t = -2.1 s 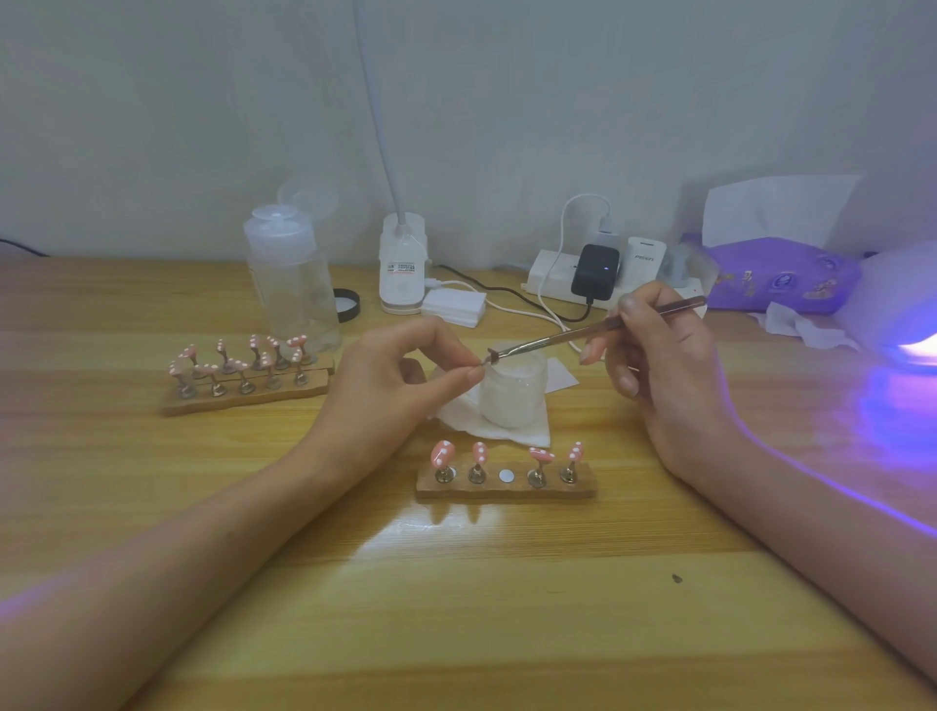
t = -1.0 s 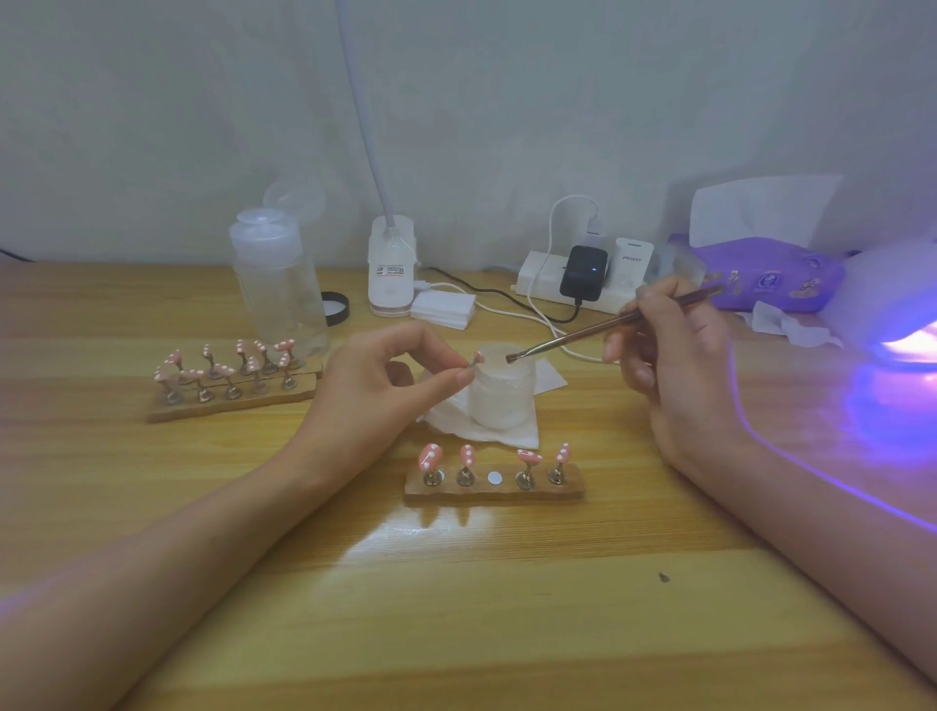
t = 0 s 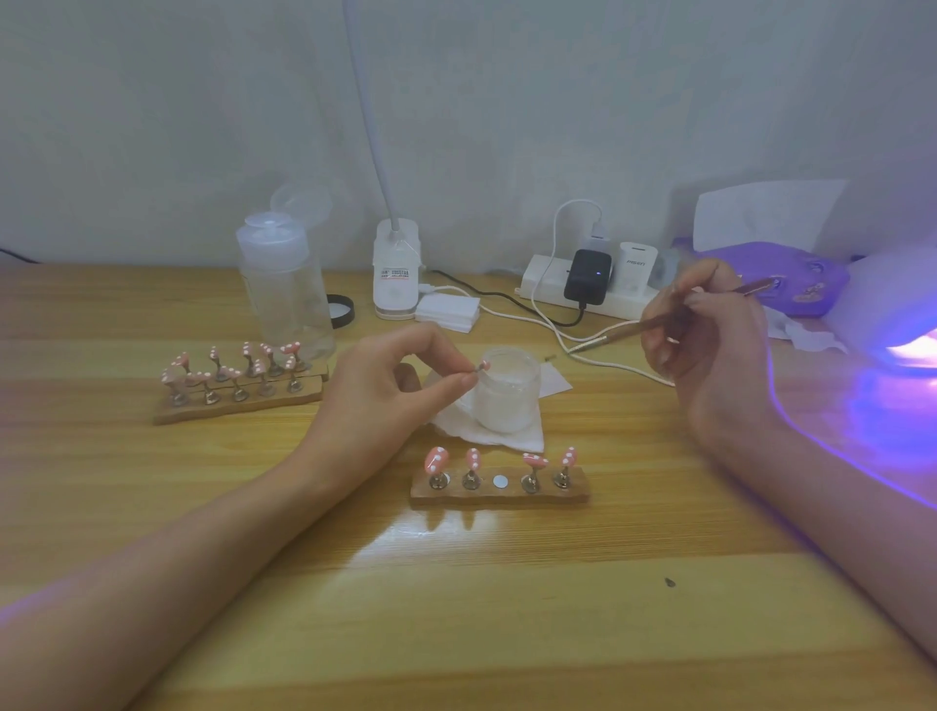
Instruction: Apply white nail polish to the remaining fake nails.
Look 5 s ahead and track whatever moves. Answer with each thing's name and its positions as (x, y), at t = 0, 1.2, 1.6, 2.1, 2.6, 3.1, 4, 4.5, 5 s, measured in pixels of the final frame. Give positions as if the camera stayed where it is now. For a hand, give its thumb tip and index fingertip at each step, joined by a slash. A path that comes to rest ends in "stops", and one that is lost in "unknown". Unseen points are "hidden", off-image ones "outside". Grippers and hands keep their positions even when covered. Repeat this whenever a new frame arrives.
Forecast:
brown-handled nail brush: (666, 317) (590, 330) (588, 332) (592, 334) (588, 335) (595, 338) stops
pink dotted fake nail on metal stand: (482, 368) (484, 369) (484, 369) (482, 367) (482, 365) (437, 305) (481, 408) (508, 471) (497, 469)
left hand: (475, 378)/(465, 384) (474, 379)/(464, 382) (473, 379)/(465, 384) (476, 376)/(467, 384) (477, 378)/(465, 384) (440, 320)/(435, 315) (534, 476)/(535, 463) (518, 486)/(523, 473) (513, 484)/(511, 474)
right hand: (677, 304)/(680, 295) (616, 298)/(623, 327) (615, 294)/(621, 324) (616, 298)/(621, 326) (615, 296)/(620, 325) (617, 304)/(622, 326) stops

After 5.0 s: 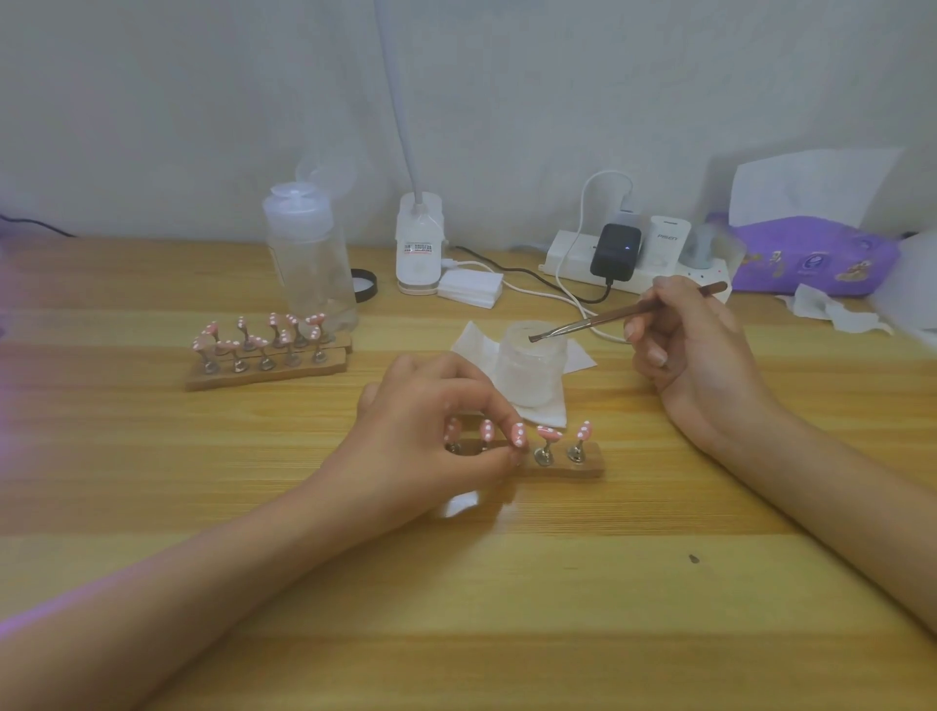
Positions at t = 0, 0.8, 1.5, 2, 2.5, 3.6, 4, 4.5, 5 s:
brown-handled nail brush: (628, 311) (626, 312) (642, 307) (637, 305) (599, 300) (626, 300) (616, 302) stops
pink dotted fake nail on metal stand: (546, 444) (542, 442) (519, 369) (503, 319) (483, 317) (501, 338) (506, 339) stops
left hand: (536, 455)/(534, 445) (546, 454)/(543, 436) (555, 399)/(565, 417) (506, 318)/(494, 315) (488, 325)/(485, 320) (491, 346)/(488, 346) stops
right hand: (652, 278)/(648, 300) (649, 278)/(646, 300) (655, 277)/(650, 299) (650, 260)/(651, 296) (590, 266)/(593, 303) (655, 266)/(645, 291) (644, 265)/(635, 291) stops

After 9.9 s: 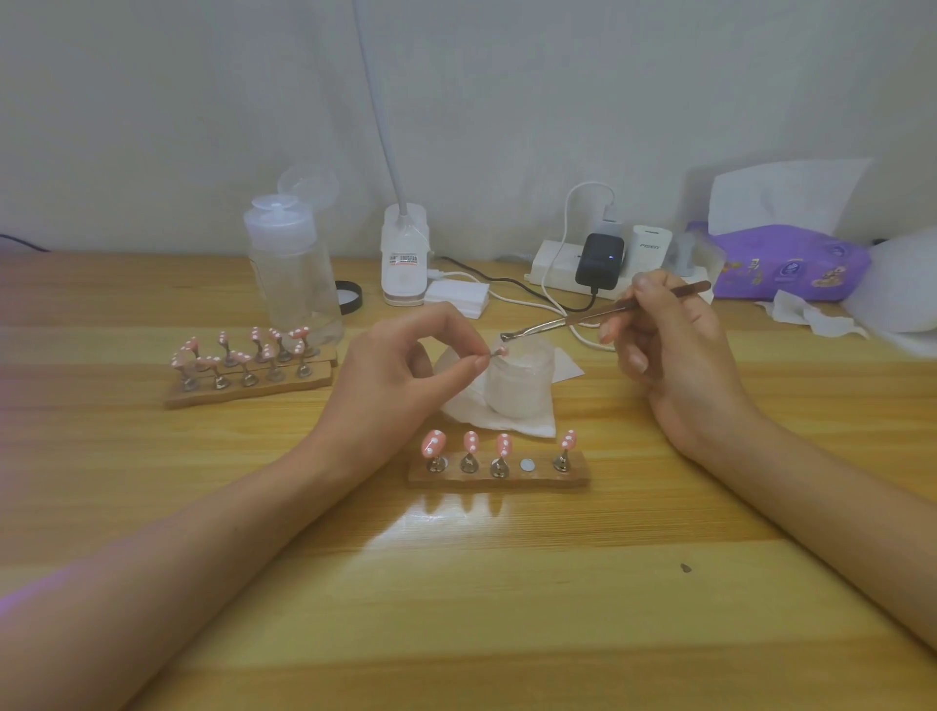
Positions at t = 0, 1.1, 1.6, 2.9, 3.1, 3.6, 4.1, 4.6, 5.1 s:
brown-handled nail brush: (606, 311) (605, 318) (600, 315) (602, 317) (608, 317) (669, 299) (675, 323) (605, 316) (606, 318)
right hand: (632, 274)/(628, 301) (629, 280)/(628, 306) (629, 277)/(628, 303) (627, 278)/(625, 304) (635, 281)/(633, 305) (696, 265)/(695, 290) (701, 297)/(699, 301) (645, 269)/(631, 301) (634, 272)/(632, 306)

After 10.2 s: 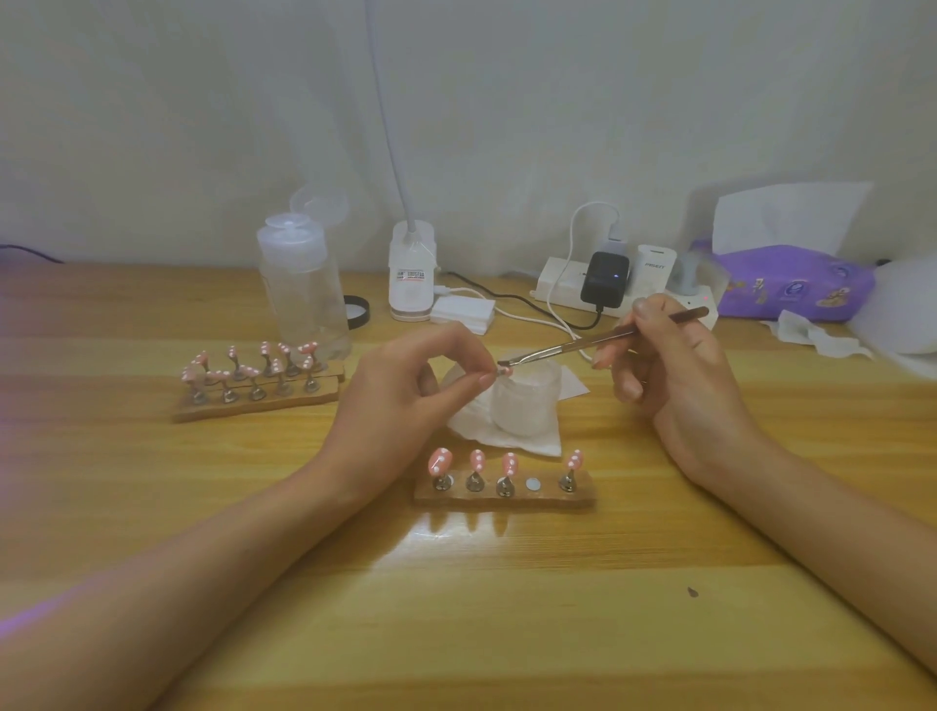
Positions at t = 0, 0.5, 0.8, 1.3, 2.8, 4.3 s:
brown-handled nail brush: (605, 336) (612, 334) (613, 336) (611, 337) (617, 334) (630, 337)
pink dotted fake nail on metal stand: (502, 371) (503, 372) (503, 371) (502, 370) (504, 371) (467, 330)
left hand: (489, 377)/(487, 383) (492, 377)/(489, 386) (491, 379)/(485, 388) (491, 381)/(483, 390) (492, 382)/(486, 390) (473, 346)/(476, 338)
right hand: (636, 298)/(632, 325) (641, 296)/(639, 326) (642, 297)/(640, 326) (642, 300)/(638, 328) (646, 295)/(642, 325) (659, 295)/(653, 325)

